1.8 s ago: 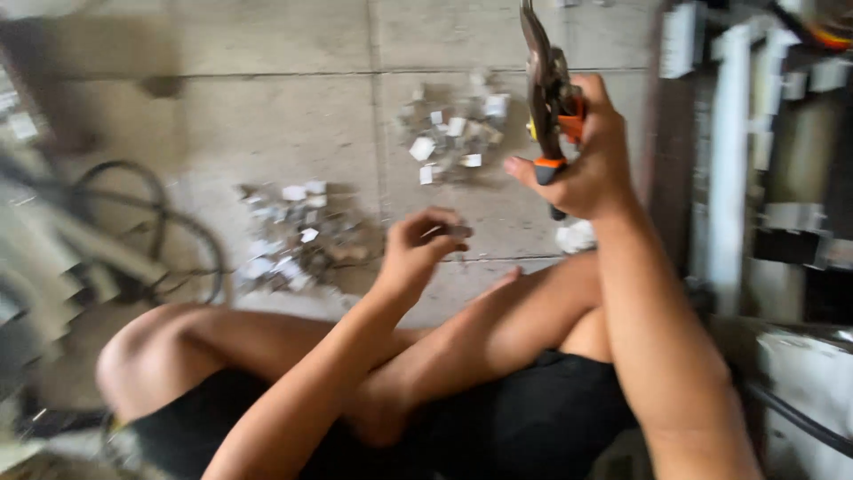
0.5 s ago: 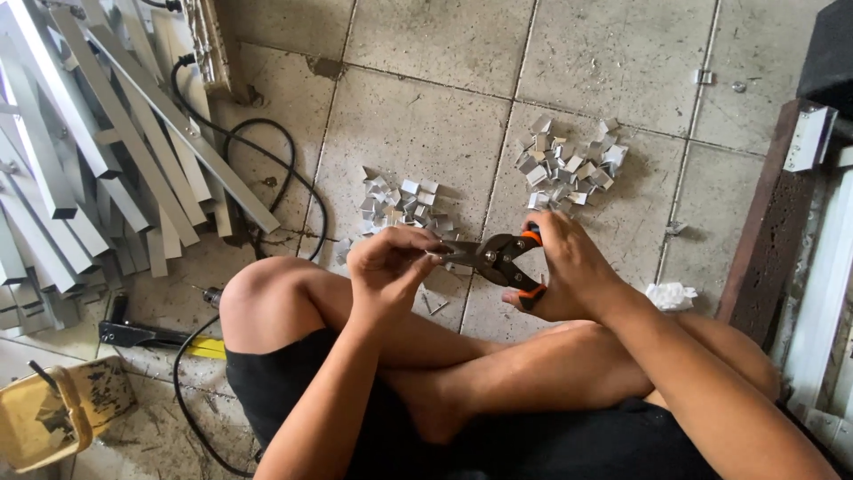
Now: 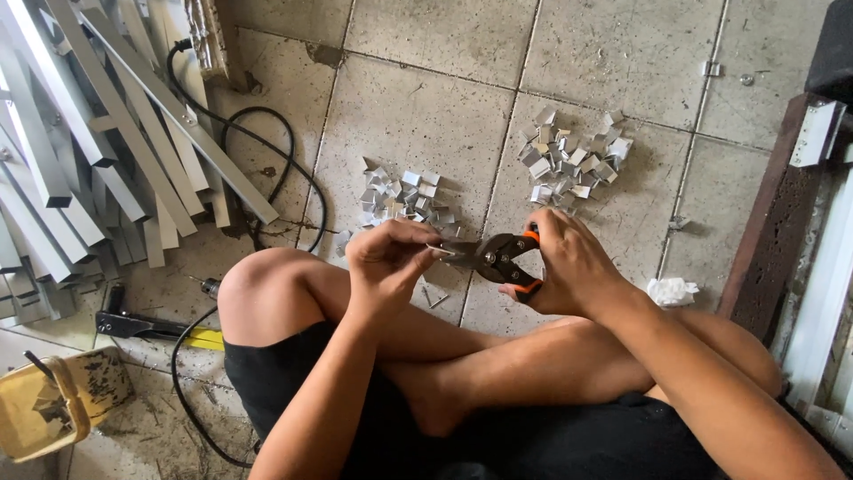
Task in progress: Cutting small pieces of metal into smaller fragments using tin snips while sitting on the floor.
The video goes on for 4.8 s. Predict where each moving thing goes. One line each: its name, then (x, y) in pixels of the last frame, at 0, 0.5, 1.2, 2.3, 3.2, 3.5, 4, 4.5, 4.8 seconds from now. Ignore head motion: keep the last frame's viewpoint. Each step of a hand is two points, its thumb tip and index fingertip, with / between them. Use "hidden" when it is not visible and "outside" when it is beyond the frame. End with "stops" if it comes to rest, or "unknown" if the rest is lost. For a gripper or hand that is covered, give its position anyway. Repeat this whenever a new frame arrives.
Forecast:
tin snips with orange and black handles: (496, 257) (544, 196) (577, 158) (555, 184) (502, 248) (507, 251) (508, 243) (514, 224) (506, 235)
small aluminium angle piece: (437, 249) (405, 216) hidden hidden hidden hidden hidden hidden hidden
small aluminium angle piece: hidden hidden hidden (489, 197) (449, 246) (459, 260) (458, 251) (442, 217) (441, 225)
left hand: (443, 250)/(434, 242) (414, 220)/(411, 203) (526, 211)/(529, 184) (495, 203)/(492, 189) (456, 249)/(446, 241) (463, 256)/(454, 249) (465, 250)/(456, 245) (441, 221)/(436, 216) (445, 228)/(440, 224)
right hand: (504, 286)/(525, 232) (573, 225)/(580, 176) (597, 198)/(614, 182) (572, 223)/(588, 191) (527, 272)/(532, 214) (526, 269)/(532, 206) (535, 246)/(539, 212) (520, 249)/(549, 199) (520, 257)/(545, 205)

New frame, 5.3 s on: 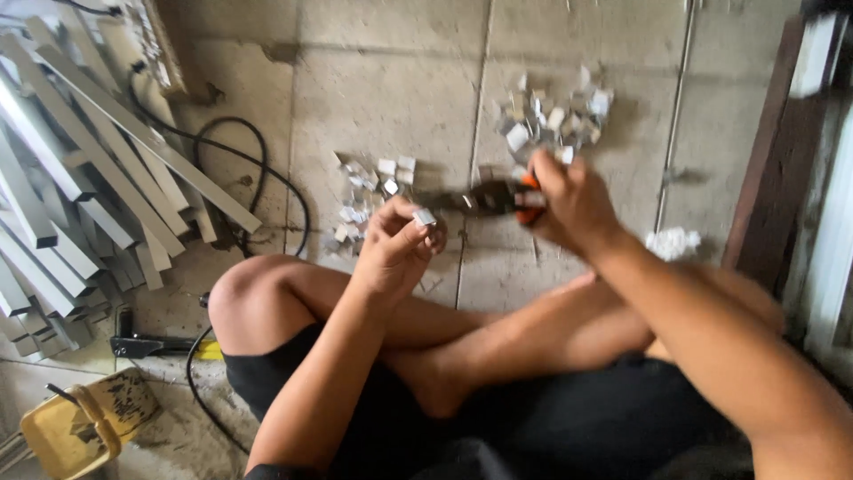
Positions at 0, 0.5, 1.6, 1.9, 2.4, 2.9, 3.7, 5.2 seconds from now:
tin snips with orange and black handles: (496, 199) (567, 124) (490, 212) (489, 214) (490, 214) (490, 220) (550, 135) (486, 208)
left hand: (426, 223)/(415, 214) (445, 200)/(438, 180) (415, 224)/(384, 174) (415, 226)/(375, 181) (413, 227)/(369, 188) (415, 236)/(370, 197) (407, 219)/(405, 179) (413, 218)/(397, 213)
right hand: (527, 206)/(531, 177) (589, 153)/(619, 120) (524, 240)/(532, 168) (555, 220)/(522, 166) (541, 218)/(524, 171) (541, 220)/(521, 173) (583, 174)/(616, 130) (518, 245)/(520, 165)

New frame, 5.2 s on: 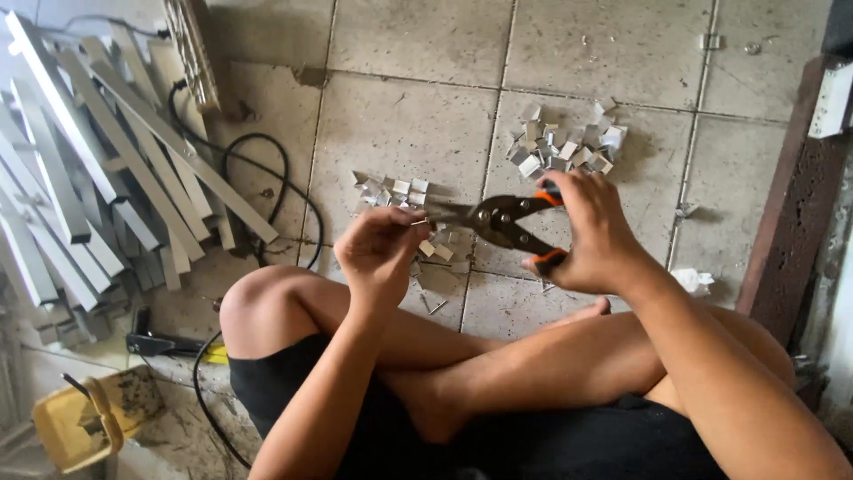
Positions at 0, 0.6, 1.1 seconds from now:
tin snips with orange and black handles: (500, 221) (492, 237) (496, 236)
small aluminium angle piece: (422, 223) (417, 233) (409, 242)
left hand: (426, 228)/(411, 222) (417, 235)/(405, 228) (411, 243)/(400, 237)
right hand: (530, 260)/(535, 181) (536, 254)/(528, 205) (521, 264)/(525, 211)

